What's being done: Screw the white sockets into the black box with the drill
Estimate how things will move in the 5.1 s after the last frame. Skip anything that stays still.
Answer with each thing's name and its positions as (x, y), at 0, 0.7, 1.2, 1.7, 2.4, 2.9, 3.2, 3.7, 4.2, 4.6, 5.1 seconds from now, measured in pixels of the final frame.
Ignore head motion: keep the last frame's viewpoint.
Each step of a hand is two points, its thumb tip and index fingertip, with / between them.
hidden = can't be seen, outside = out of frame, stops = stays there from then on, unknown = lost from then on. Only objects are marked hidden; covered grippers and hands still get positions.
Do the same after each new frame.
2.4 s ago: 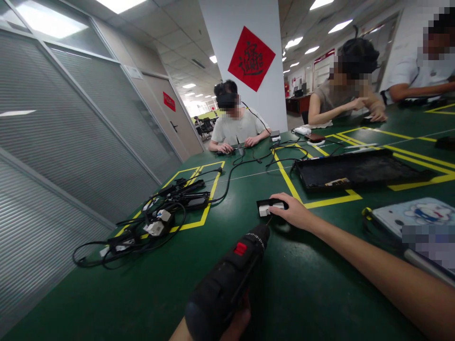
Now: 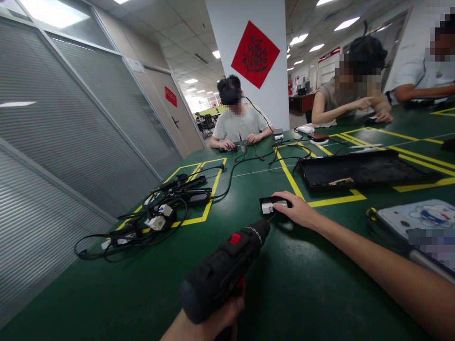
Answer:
left hand: (243, 301)/(244, 292) (245, 300)/(250, 287) (245, 300)/(250, 284) (241, 300)/(245, 286) (243, 299)/(248, 273) (247, 299)/(249, 267) (242, 298)/(245, 284) (242, 296)/(242, 284) (242, 298)/(245, 285) (241, 296)/(242, 280) (242, 296)/(246, 286)

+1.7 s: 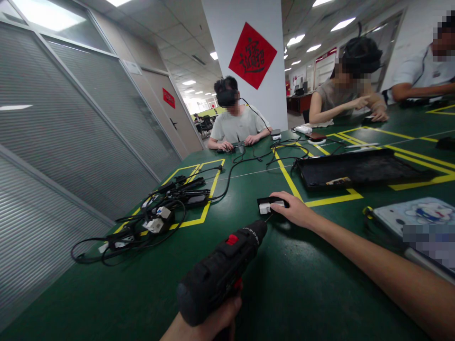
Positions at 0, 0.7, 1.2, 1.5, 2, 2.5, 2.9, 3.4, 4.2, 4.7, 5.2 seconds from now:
left hand: (237, 302)/(242, 287) (239, 301)/(245, 274) (243, 300)/(246, 269) (239, 300)/(241, 286) (238, 298)/(239, 285) (238, 300)/(241, 286) (238, 297)/(239, 282) (238, 298)/(243, 288) (241, 299)/(242, 289) (242, 301)/(238, 288) (243, 301)/(245, 280)

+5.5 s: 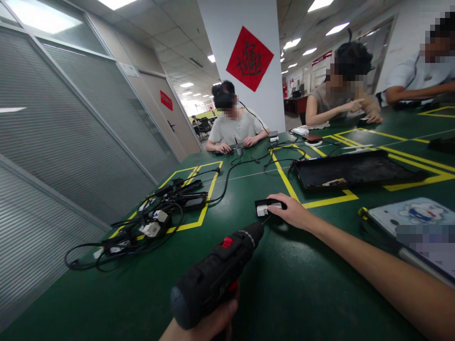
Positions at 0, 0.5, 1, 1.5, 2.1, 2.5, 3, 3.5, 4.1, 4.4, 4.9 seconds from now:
left hand: (236, 303)/(238, 293) (238, 305)/(238, 288) (235, 301)/(237, 292) (235, 305)/(237, 296) (239, 304)/(238, 290) (238, 301)/(242, 293) (238, 305)/(243, 289) (232, 303)/(237, 283) (233, 304)/(236, 272) (235, 304)/(237, 286) (236, 301)/(238, 290)

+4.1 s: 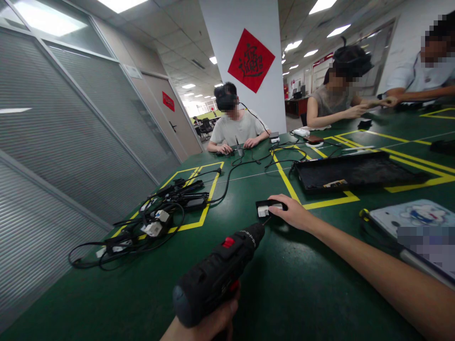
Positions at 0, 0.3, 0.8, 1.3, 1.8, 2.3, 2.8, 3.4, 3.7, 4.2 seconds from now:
left hand: (234, 303)/(237, 272) (236, 304)/(238, 286) (237, 301)/(238, 290) stops

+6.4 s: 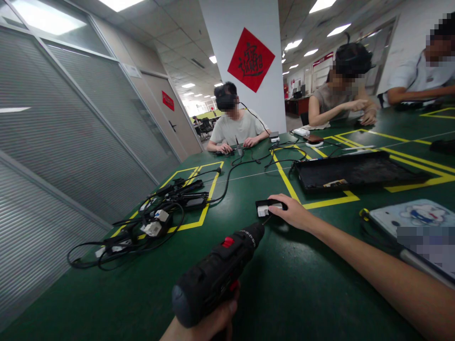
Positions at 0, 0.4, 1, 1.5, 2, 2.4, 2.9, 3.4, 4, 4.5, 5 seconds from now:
black and red cordless drill: (218, 273) (218, 273) (218, 274) (235, 295) (270, 307) (283, 310) (290, 312) stops
small black socket piece: hidden hidden hidden hidden hidden (271, 212) (271, 212) (269, 210) (251, 209) (194, 243) (169, 270)
left hand: (236, 302)/(238, 291) (237, 304)/(237, 291) (237, 305)/(242, 280) (241, 329)/(245, 296) (238, 325)/(258, 288) (247, 332)/(271, 287) (294, 314)/(288, 257) (274, 221)/(269, 203) (254, 218)/(253, 205) (193, 248)/(202, 238) (168, 270)/(174, 268)
right hand: (271, 208)/(268, 201) (271, 208)/(268, 201) (271, 208)/(268, 201) (271, 208)/(269, 199) (272, 207)/(268, 200) (275, 202)/(268, 198) (284, 192)/(277, 193) (288, 185)/(275, 194) (282, 189)/(274, 196) stops

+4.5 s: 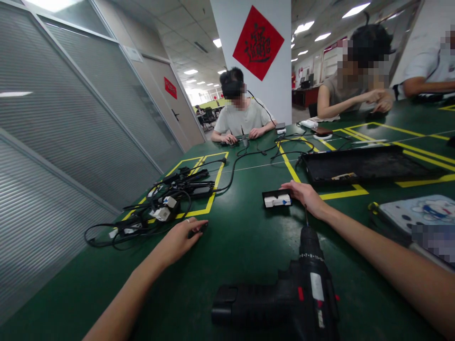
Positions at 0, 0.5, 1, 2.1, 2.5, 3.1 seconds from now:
small black socket piece: (203, 228) (179, 252) (175, 255) (174, 248) stops
left hand: (202, 233)/(210, 224) (179, 252)/(184, 251) (173, 257)/(178, 255) unknown
right hand: (291, 181)/(283, 187) (290, 182)/(282, 187) (290, 183)/(282, 188) (285, 192)/(280, 189) (282, 197)/(279, 188) (281, 201)/(274, 194)

